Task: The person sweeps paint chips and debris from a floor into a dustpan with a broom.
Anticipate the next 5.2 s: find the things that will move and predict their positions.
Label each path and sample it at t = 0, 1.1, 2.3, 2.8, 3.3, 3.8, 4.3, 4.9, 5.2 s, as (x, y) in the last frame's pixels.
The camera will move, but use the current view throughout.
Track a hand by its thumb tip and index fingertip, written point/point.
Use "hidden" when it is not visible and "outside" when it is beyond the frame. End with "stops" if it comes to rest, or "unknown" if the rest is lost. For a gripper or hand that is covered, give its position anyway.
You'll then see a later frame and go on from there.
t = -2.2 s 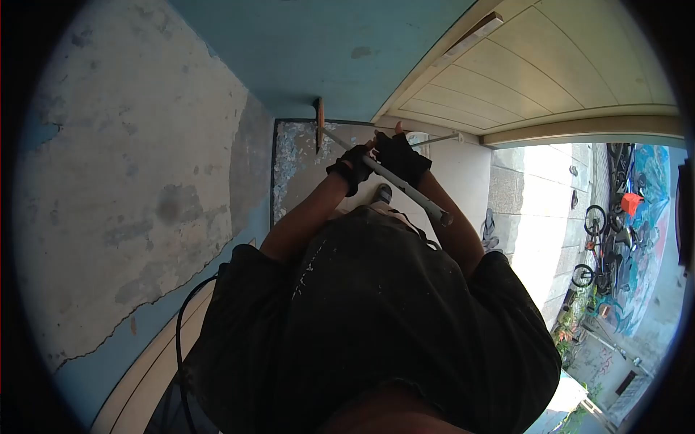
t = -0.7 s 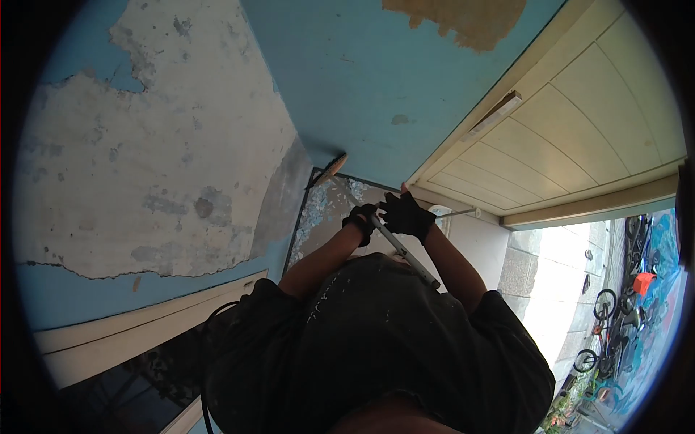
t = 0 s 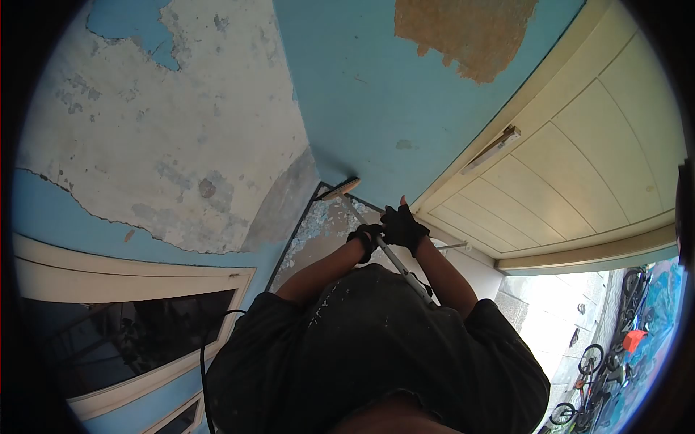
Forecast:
broom with grey handle and black bristles: (359, 219) (344, 226) (355, 227) (348, 223) (333, 213) (350, 228) (342, 225) (362, 240) (352, 235)
left hand: (384, 222)/(384, 231) (362, 241)/(362, 245) (366, 244)/(365, 247) (355, 236)/(353, 236) (337, 225)/(336, 227) (353, 250)/(351, 250) (352, 242)/(344, 239) (366, 263)/(361, 258) (363, 260)/(357, 261)
right hand: (389, 210)/(381, 220) (377, 272)/(376, 274) (372, 267)/(372, 263) (357, 249)/(356, 249) (350, 238)/(346, 237) (361, 254)/(360, 256) (360, 259)/(356, 257) (365, 271)/(364, 269) (366, 277)/(363, 277)

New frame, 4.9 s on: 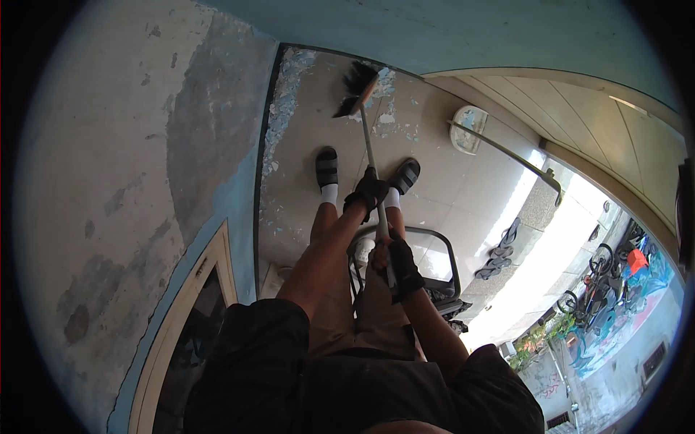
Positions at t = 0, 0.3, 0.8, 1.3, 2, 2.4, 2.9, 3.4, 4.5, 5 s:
broom with grey handle and black bristles: (369, 152) (350, 158) (376, 151) (351, 128) (360, 177) (398, 158) (405, 210) (475, 252) (473, 218) (454, 178)
white long-handled dustpan: (468, 129) (468, 129) (468, 129) (468, 129) (468, 129) (468, 129) (468, 129) (468, 129) (359, 118) (331, 97)
left hand: (382, 186)/(372, 171) (379, 202)/(367, 195) (391, 180)/(386, 169) (369, 151)/(361, 148) (384, 207)/(379, 202) (412, 194)/(408, 191) (403, 255)/(407, 239) (533, 195)/(533, 159) (359, 147)/(358, 153) (311, 99)/(309, 104)
right hand: (387, 236)/(384, 224) (390, 266)/(385, 254) (388, 237)/(384, 226) (391, 206)/(383, 200) (405, 262)/(397, 253) (419, 263)/(421, 242) (417, 276)/(411, 262) (467, 298)/(465, 288) (468, 236)/(463, 238) (431, 184)/(431, 186)

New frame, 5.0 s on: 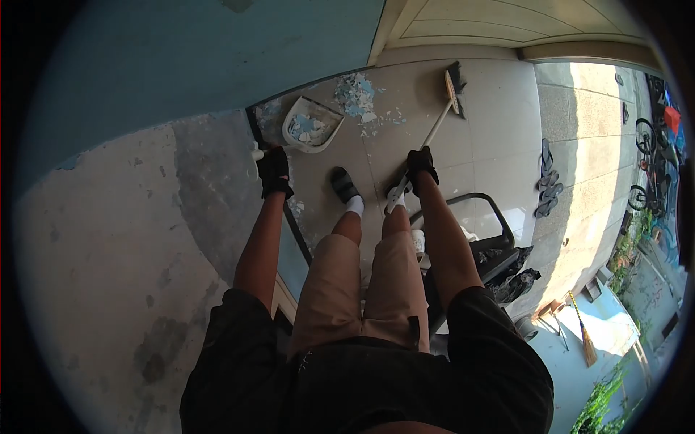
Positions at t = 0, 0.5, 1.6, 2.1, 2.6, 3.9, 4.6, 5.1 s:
broom with grey handle and black bristles: (431, 136) (391, 148) (384, 160) (390, 166) (360, 184) (352, 177) (378, 171) (405, 180)
left hand: (272, 144)/(275, 148) (284, 143)/(285, 145) (287, 159)/(286, 161) (287, 161)/(286, 160) (292, 160)/(287, 154) (278, 163)/(280, 162) (277, 165)/(280, 167) (266, 175)/(272, 179)
right hand: (411, 153)/(415, 155) (380, 180)/(385, 174) (390, 214)/(392, 211) (398, 216)/(400, 196) (399, 226)/(402, 205) (382, 213)/(374, 204) (410, 208)/(408, 229) (425, 215)/(420, 233)

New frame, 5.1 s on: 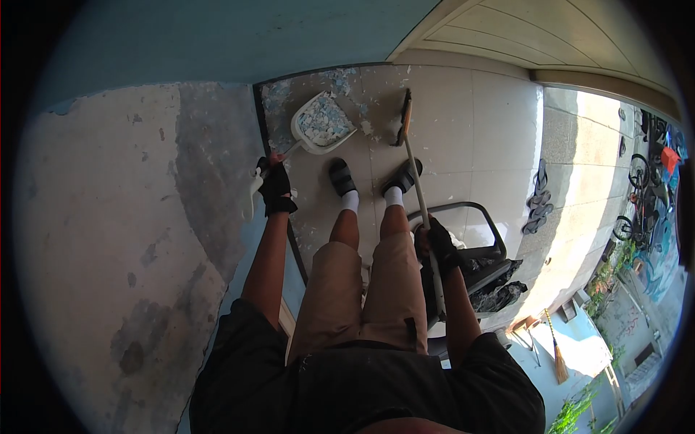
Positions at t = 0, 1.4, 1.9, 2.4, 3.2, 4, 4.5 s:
broom with grey handle and black bristles: (416, 179) (459, 246) (496, 256) (554, 276) (603, 234) (618, 245) (630, 242)
white long-handled dustpan: (321, 125) (363, 189) (427, 224) (545, 198) (621, 173) (643, 197) (652, 204)
left hand: (275, 154)/(280, 159) (255, 190)/(266, 201) (343, 181)/(332, 198) (529, 129)/(506, 149) (628, 116)/(620, 125) (654, 161)/(650, 164) (663, 173)/(660, 175)
right hand: (431, 216)/(424, 233) (465, 263)/(464, 273) (495, 276)/(491, 282) (550, 290)/(543, 291) (600, 245)/(597, 247) (615, 252)/(614, 253) (628, 247)/(627, 246)

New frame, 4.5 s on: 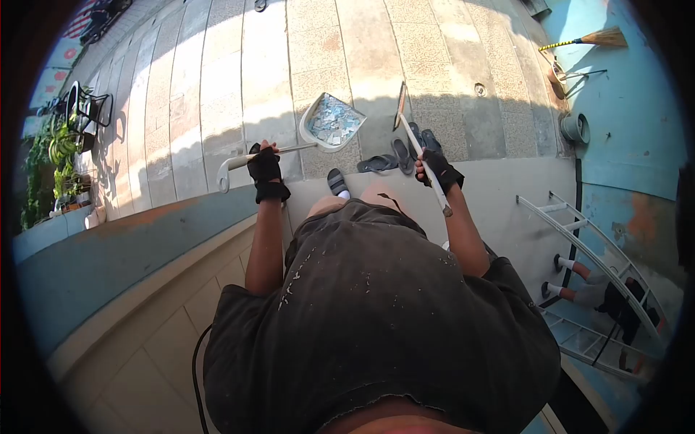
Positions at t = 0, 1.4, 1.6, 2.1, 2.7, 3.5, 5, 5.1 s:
broom with grey handle and black bristles: (415, 144) outside outside outside outside outside outside outside
white long-handled dustpan: (330, 123) outside outside outside outside outside outside outside
left hand: (264, 141)/(272, 149) outside outside outside outside outside outside outside
right hand: (423, 151)/(422, 159) outside outside outside outside outside outside outside

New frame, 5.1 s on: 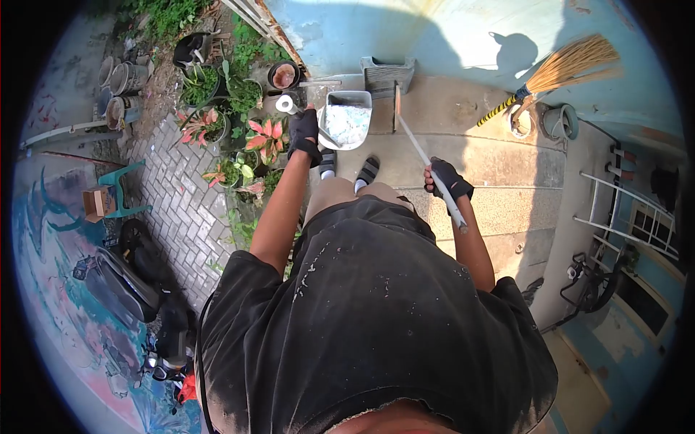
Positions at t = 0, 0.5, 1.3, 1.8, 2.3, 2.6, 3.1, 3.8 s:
broom with grey handle and black bristles: (419, 150) (420, 154) (421, 155) (420, 157) (418, 158) (416, 156) (414, 158) (414, 165)
left hand: (310, 105)/(313, 116) (350, 103)/(341, 108) (355, 92)/(349, 102) (357, 70)/(350, 81) (364, 68)/(356, 78) (363, 86)/(355, 95) (350, 80)/(343, 89) (358, 80)/(350, 88)
right hand: (428, 165)/(429, 168) (426, 167)/(427, 172) (427, 169)/(429, 174) (426, 173)/(428, 176) (426, 171)/(425, 178) (425, 169)/(423, 177) (421, 173)/(423, 177) (421, 180)/(422, 181)

